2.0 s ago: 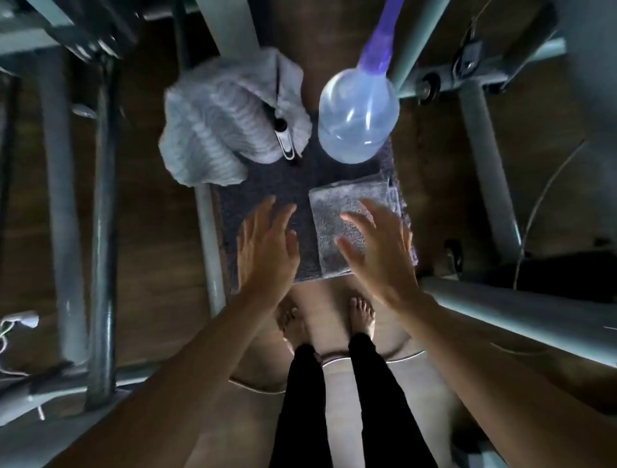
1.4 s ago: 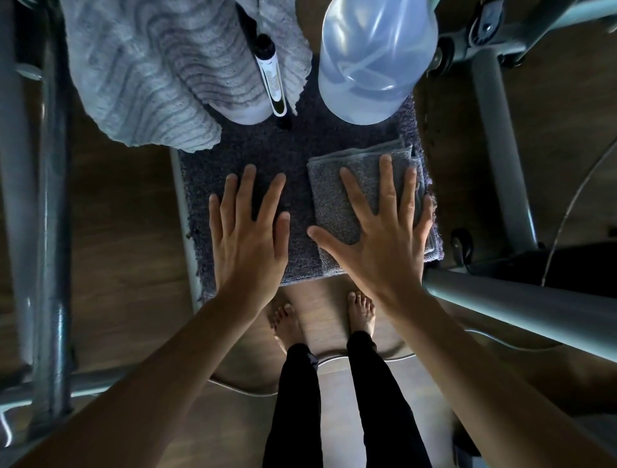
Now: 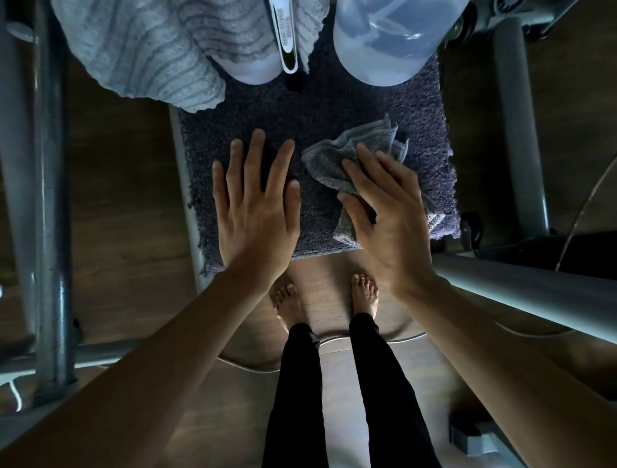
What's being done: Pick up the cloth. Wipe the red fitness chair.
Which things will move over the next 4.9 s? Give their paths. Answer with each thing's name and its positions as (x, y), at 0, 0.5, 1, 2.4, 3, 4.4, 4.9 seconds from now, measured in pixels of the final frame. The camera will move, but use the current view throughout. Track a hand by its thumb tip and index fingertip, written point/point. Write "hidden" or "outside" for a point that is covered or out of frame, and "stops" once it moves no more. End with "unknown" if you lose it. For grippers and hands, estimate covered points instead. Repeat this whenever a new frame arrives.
small folded gray cloth: (364, 176) (372, 158) hidden hidden hidden hidden hidden
left hand: (288, 179)/(280, 141) (277, 168)/(277, 136) unknown
right hand: (347, 190)/(351, 160) (379, 173)/(380, 139) unknown

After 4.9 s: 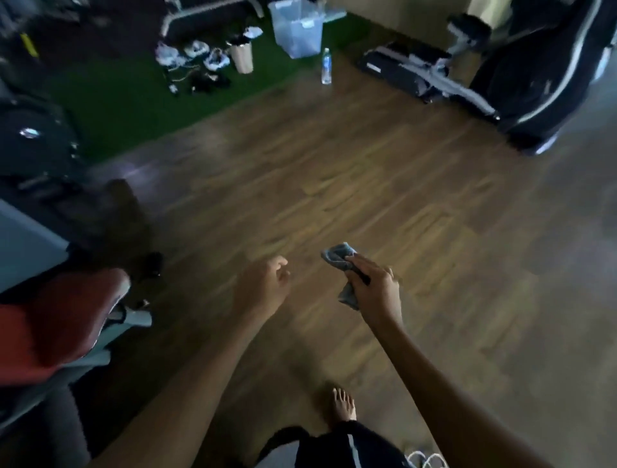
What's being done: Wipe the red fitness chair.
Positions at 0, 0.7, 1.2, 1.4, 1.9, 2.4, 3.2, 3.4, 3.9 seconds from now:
small folded gray cloth: (344, 265) (145, 176) (64, 179) (47, 197) (78, 258) (89, 281) (72, 281) (83, 282) (84, 281)
left hand: (288, 272)/(285, 267) (104, 201)/(103, 200) (40, 206)/(35, 207) (39, 225)/(34, 227) (79, 272)/(72, 280) (85, 314)/(74, 323) (81, 314)/(69, 327) stops
right hand: (352, 273)/(348, 260) (157, 177)/(145, 171) (66, 173)/(54, 176) (49, 191)/(39, 194) (80, 255)/(69, 260) (96, 285)/(88, 288) (76, 287)/(69, 291) (91, 286)/(84, 292) (89, 283)/(85, 289)

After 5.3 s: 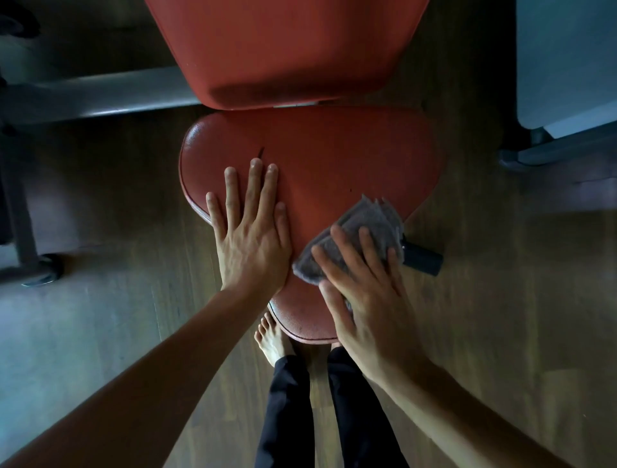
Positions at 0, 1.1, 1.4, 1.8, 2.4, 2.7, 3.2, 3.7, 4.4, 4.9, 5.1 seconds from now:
small folded gray cloth: (352, 249) (344, 259) (387, 166) (339, 169) (301, 163) (247, 172) (244, 204) (242, 209) (244, 216) (278, 258) (250, 223)
left hand: (276, 202)/(266, 164) (277, 201)/(268, 162) (279, 200)/(269, 161) (268, 197)/(257, 160) (331, 161)/(310, 117) (279, 167)/(249, 131) (277, 207)/(251, 164) (271, 210)/(243, 169) (274, 218)/(236, 182) (305, 262)/(259, 224) (282, 218)/(240, 182)
right hand: (325, 278)/(317, 246) (319, 291)/(315, 251) (345, 162)/(353, 129) (304, 145)/(309, 117) (378, 142)/(388, 122) (359, 151)/(379, 118) (346, 159)/(369, 123) (326, 175)/(343, 139) stops

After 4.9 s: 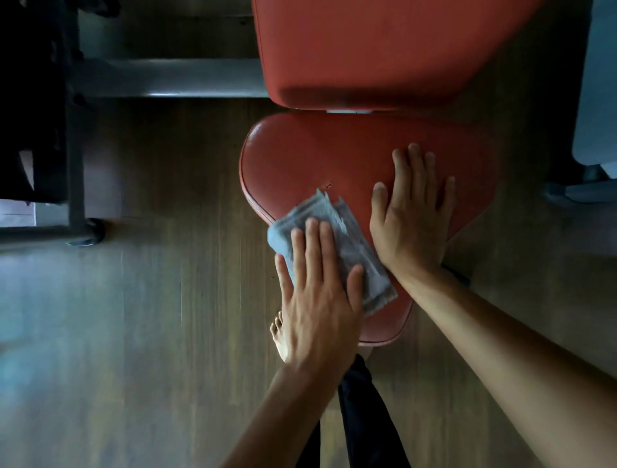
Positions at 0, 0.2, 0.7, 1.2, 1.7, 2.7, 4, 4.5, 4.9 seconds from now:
small folded gray cloth: (331, 256) (305, 218) (300, 197) (299, 170) (351, 279) (313, 207) (283, 149) (270, 144) (242, 190)
left hand: (356, 264)/(317, 221) (338, 218)/(302, 178) (334, 201)/(299, 163) (332, 172)/(301, 131) (380, 290)/(345, 239) (347, 217)/(326, 168) (314, 165)/(296, 119) (301, 160)/(299, 121) (228, 186)/(245, 174)
right hand: (385, 183)/(405, 151) (385, 183)/(405, 151) (384, 183)/(403, 150) (383, 184)/(402, 151) (389, 185)/(406, 150) (389, 182)/(404, 145) (330, 169)/(334, 138) (327, 152)/(334, 140) (300, 168)/(300, 140)

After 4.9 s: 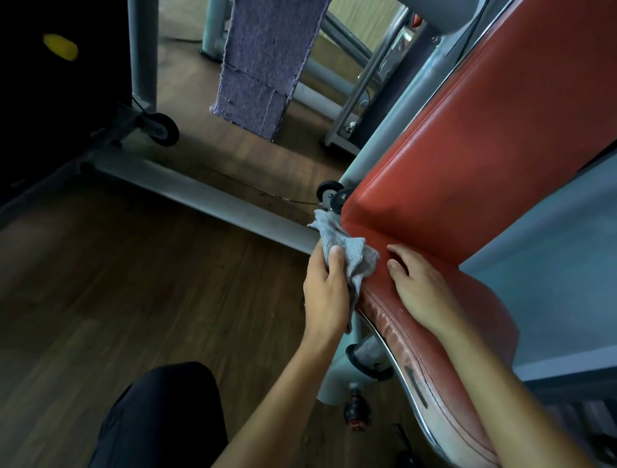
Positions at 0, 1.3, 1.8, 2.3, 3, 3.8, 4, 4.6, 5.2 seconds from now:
small folded gray cloth: (345, 257) (346, 261) (346, 277) (333, 273) (343, 277) (402, 349) (454, 423) (435, 405) outside
left hand: (338, 246)/(353, 243) (367, 252)/(346, 231) (377, 265)/(355, 241) (373, 250)/(359, 233) (369, 256)/(369, 242) (442, 349)/(389, 312) (513, 450)/(431, 372) (525, 423)/(424, 345) outside/(462, 412)
right hand: (391, 259)/(386, 243) (395, 256)/(390, 238) (395, 256)/(390, 240) (395, 256)/(391, 239) (397, 256)/(392, 238) (440, 311)/(431, 290) (446, 316)/(435, 294) (443, 306)/(430, 283) (444, 307)/(428, 285)

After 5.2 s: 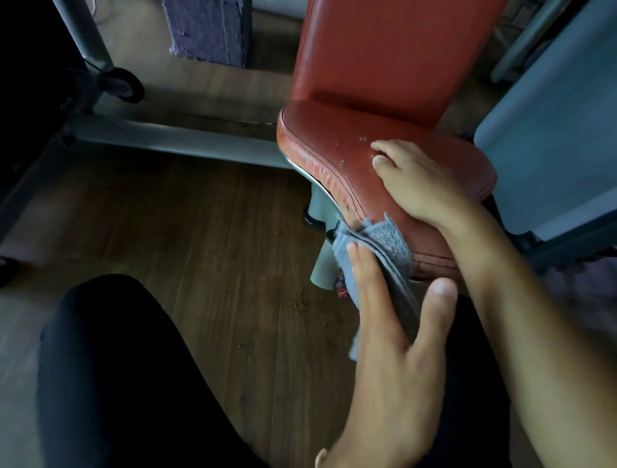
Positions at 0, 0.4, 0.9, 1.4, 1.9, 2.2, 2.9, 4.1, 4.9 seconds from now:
small folded gray cloth: (374, 262) (365, 244) (349, 219) (358, 238) (354, 223) (367, 216) (376, 210) (406, 251) (408, 262)
left hand: (461, 278)/(360, 220) (441, 246)/(350, 202) (413, 221)/(350, 186) (431, 242)/(362, 192) (423, 226)/(356, 184) (453, 236)/(403, 184) (352, 122)/(367, 125) (432, 167)/(441, 162) (443, 175)/(441, 165)
right hand: (378, 151)/(369, 139) (377, 152)/(369, 138) (380, 150)/(371, 138) (379, 152)/(371, 139) (380, 152)/(371, 137) (404, 142)/(389, 142) (354, 195)/(359, 160) (414, 240)/(470, 277) (410, 237)/(470, 279)

